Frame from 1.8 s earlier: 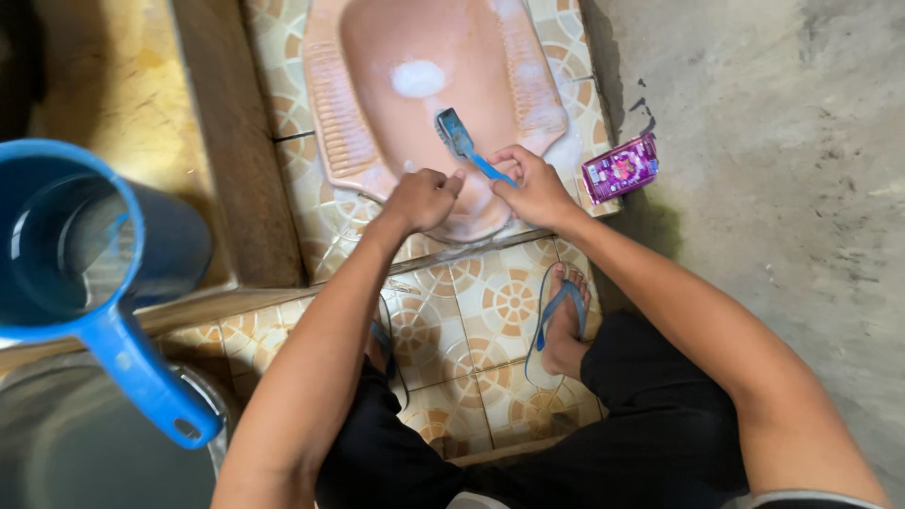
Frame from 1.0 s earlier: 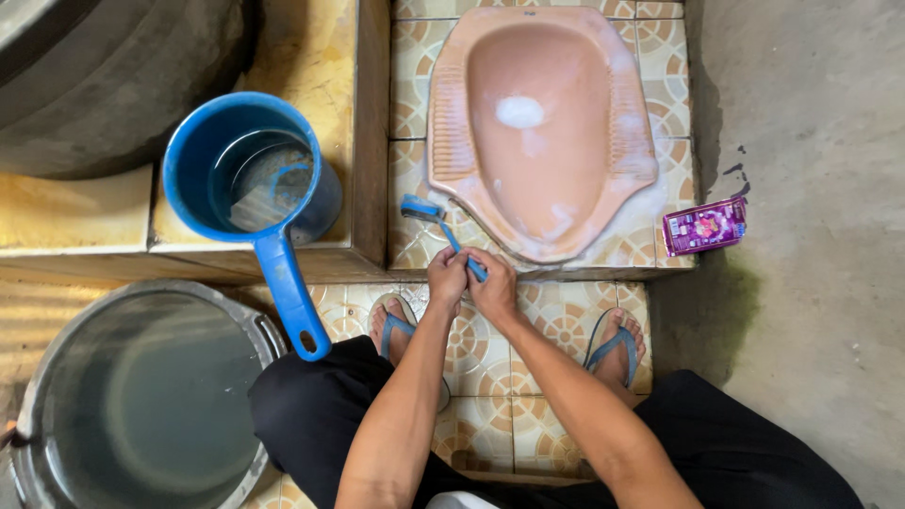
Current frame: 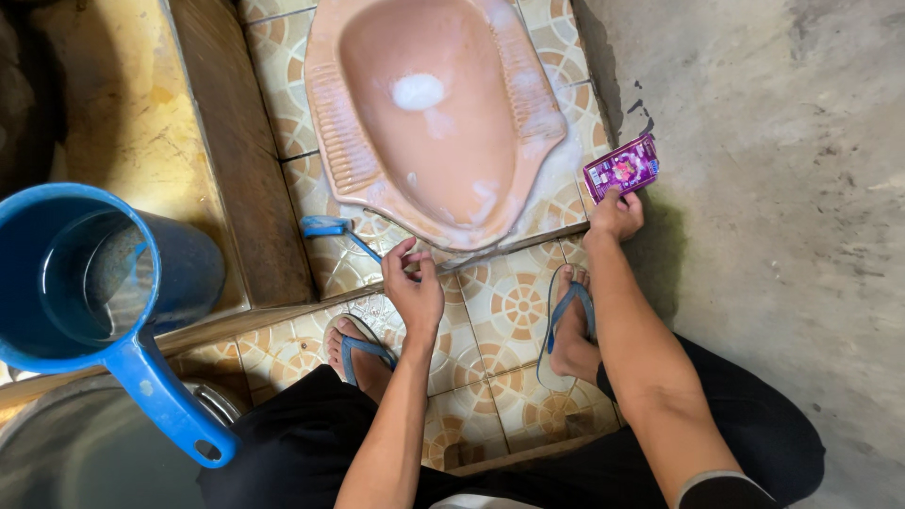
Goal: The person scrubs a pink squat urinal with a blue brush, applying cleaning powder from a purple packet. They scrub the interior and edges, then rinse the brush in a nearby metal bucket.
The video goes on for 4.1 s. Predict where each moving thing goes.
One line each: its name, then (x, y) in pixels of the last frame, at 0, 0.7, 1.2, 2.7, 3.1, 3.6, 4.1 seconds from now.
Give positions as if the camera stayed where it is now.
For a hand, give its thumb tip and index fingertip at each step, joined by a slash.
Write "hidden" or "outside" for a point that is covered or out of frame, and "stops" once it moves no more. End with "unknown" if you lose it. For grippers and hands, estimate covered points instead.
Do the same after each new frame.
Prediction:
purple cleaner packet: (621, 170) (519, 187) (430, 298) (431, 265) (427, 258) (437, 259) (445, 260)
left hand: (424, 255)/(414, 240) (467, 240)/(448, 210) (416, 247)/(418, 237) (458, 267)/(443, 240) (448, 259)/(448, 253) (459, 262)/(455, 252) (461, 259)/(461, 256)
right hand: (616, 187)/(622, 188) (533, 191)/(538, 183) (464, 249)/(468, 231) (460, 280)/(458, 263) (462, 252)/(459, 262) (463, 255)/(462, 260) (472, 256)/(467, 255)

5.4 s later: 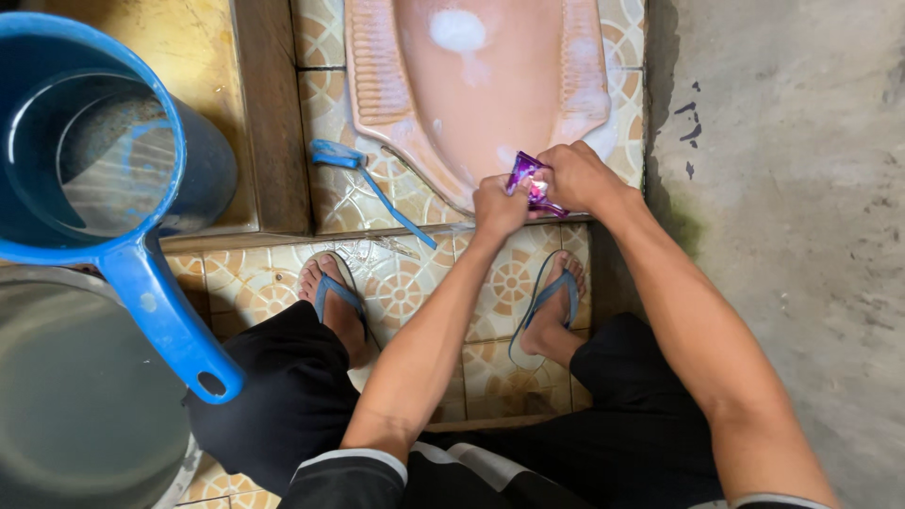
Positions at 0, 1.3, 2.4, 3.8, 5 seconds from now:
purple cleaner packet: (533, 184) (533, 141) (535, 134) (536, 142) (557, 159)
left hand: (530, 177)/(534, 186) (543, 151)/(566, 145) (528, 138)/(558, 136) (545, 156)/(570, 152) (549, 157)/(568, 151)
right hand: (547, 178)/(542, 175) (537, 144)/(555, 156) (532, 134)/(549, 138) (532, 147)/(542, 153) (548, 148)/(544, 142)

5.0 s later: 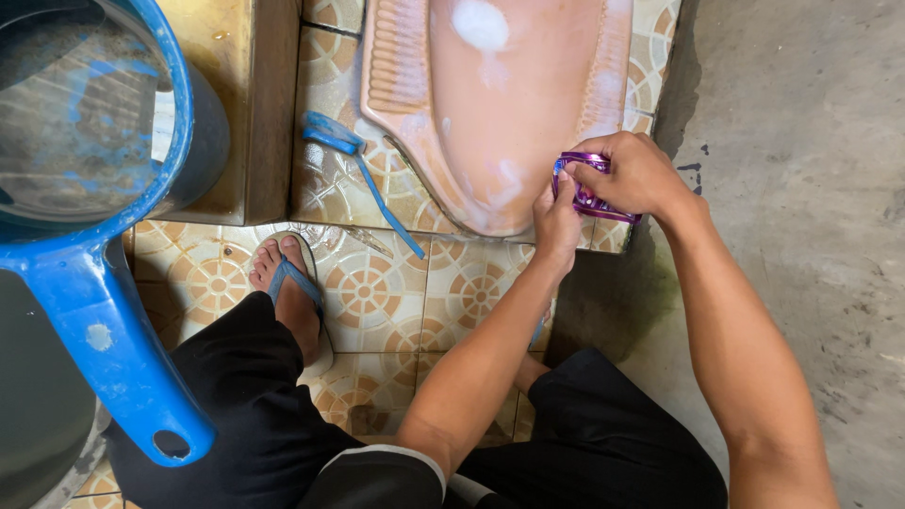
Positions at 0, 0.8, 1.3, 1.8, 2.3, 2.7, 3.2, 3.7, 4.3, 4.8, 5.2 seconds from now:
blue scrub brush: (369, 182) (369, 182) (369, 182) (369, 182) (369, 182) (369, 182) (369, 182) (377, 167) (379, 161) (500, 103) (552, 165)
purple cleaner packet: (588, 187) (637, 145) (632, 186) (634, 183) (630, 183) (625, 183) (654, 180) stops
left hand: (563, 173)/(581, 171) (560, 185)/(548, 162) (568, 202)/(568, 176) (563, 207)/(563, 185) (546, 212)/(546, 190) (543, 212)/(544, 191) (521, 206)/(522, 186) (357, 193)/(363, 193) (390, 190)/(390, 191) (504, 203)/(496, 169) (468, 192)/(466, 157)
right hand: (575, 169)/(570, 161) (635, 164)/(633, 169) (612, 198)/(610, 202) (618, 198)/(619, 200) (612, 196)/(613, 200) (608, 195)/(610, 197) (599, 196)/(607, 201) (406, 231)/(418, 206) (419, 221)/(409, 205) (513, 163)/(509, 161) (566, 175)/(574, 155)

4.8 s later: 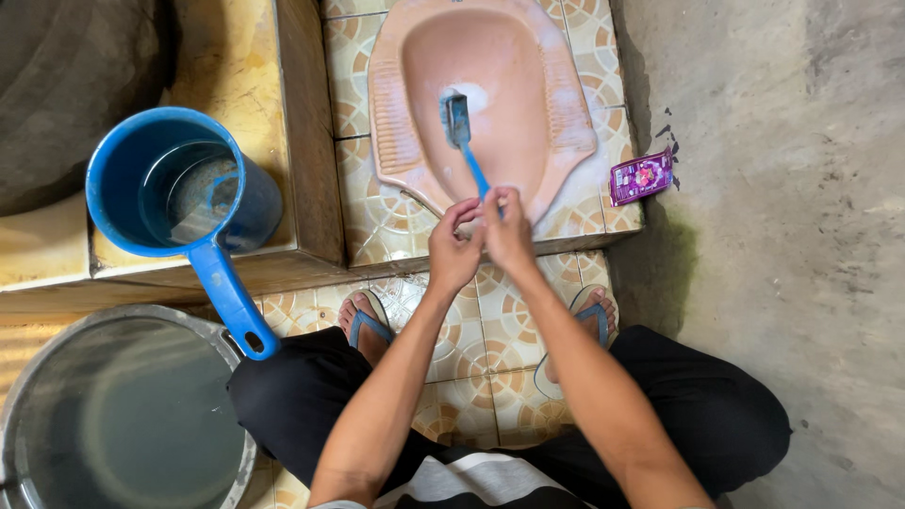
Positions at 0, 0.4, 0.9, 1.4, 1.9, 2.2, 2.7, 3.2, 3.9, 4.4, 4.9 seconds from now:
blue scrub brush: (471, 161) (537, 194) (530, 189) (516, 182) (499, 187) (525, 209) (521, 208) (518, 210) (474, 189) stops
left hand: (486, 224)/(473, 202) (445, 217)/(437, 194) (425, 196)/(417, 179) (425, 189)/(419, 173) (427, 188)/(421, 173) (425, 187)/(419, 173) (425, 182)/(419, 167) (421, 182)/(415, 167) (418, 187)/(412, 175) stops
right hand: (491, 197)/(494, 199) (549, 197)/(554, 182) (540, 191)/(545, 192) (526, 187)/(528, 184) (510, 194)/(510, 192) (546, 208)/(546, 208) (540, 202)/(542, 204) (543, 207)/(544, 210) (493, 200)/(494, 206) (492, 195)/(491, 199) (500, 193)/(500, 197)

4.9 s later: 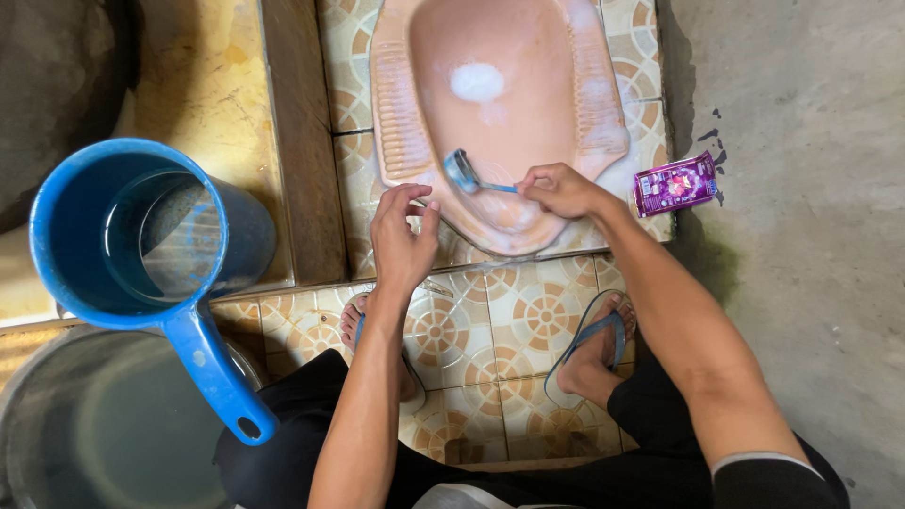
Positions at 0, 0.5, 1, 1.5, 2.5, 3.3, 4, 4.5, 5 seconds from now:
blue scrub brush: (495, 187) (497, 190) (498, 193) (503, 196) (523, 210) (501, 200) (535, 230) (525, 227) (514, 223)
left hand: (436, 205)/(429, 190) (434, 206)/(427, 191) (444, 206)/(439, 190) (443, 206)/(437, 190) (439, 208)/(433, 194) (438, 209)/(432, 194) (430, 208)/(424, 193) (417, 205)/(410, 193) (422, 205)/(415, 192)
right hand: (521, 195)/(520, 198) (521, 200)/(520, 203) (525, 203)/(525, 206) (526, 202)/(524, 206) (558, 211)/(557, 217) (530, 207)/(533, 213) (569, 231)/(569, 237) (561, 236)/(557, 232) (547, 236)/(544, 230)

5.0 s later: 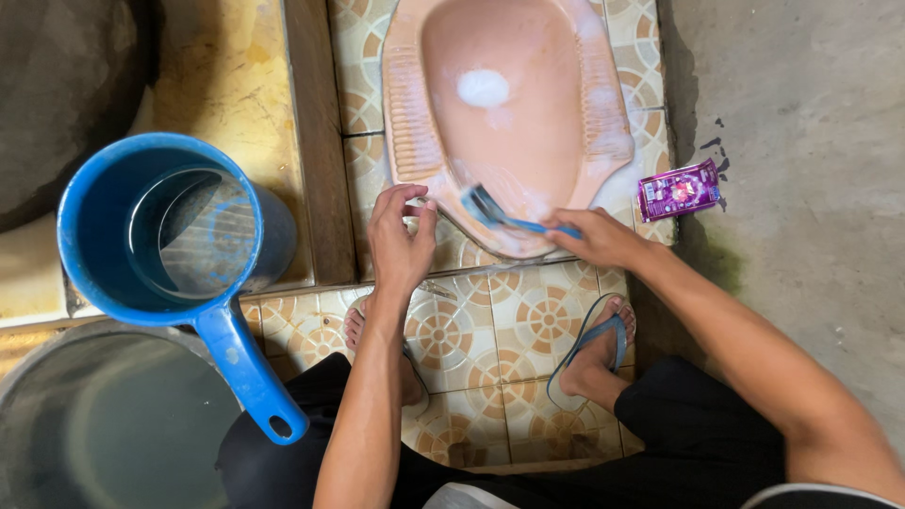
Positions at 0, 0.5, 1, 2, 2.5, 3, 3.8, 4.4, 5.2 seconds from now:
blue scrub brush: (519, 223) (501, 206) (498, 195) (552, 238) (567, 248) (535, 235) (553, 240) (580, 243) (561, 219)
right hand: (552, 236)/(549, 231) (524, 218)/(526, 212) (521, 205)/(523, 201) (582, 245)/(583, 242) (594, 259)/(592, 254) (564, 246)/(560, 242) (582, 248)/(579, 246) (612, 248)/(610, 248) (582, 213)/(587, 213)

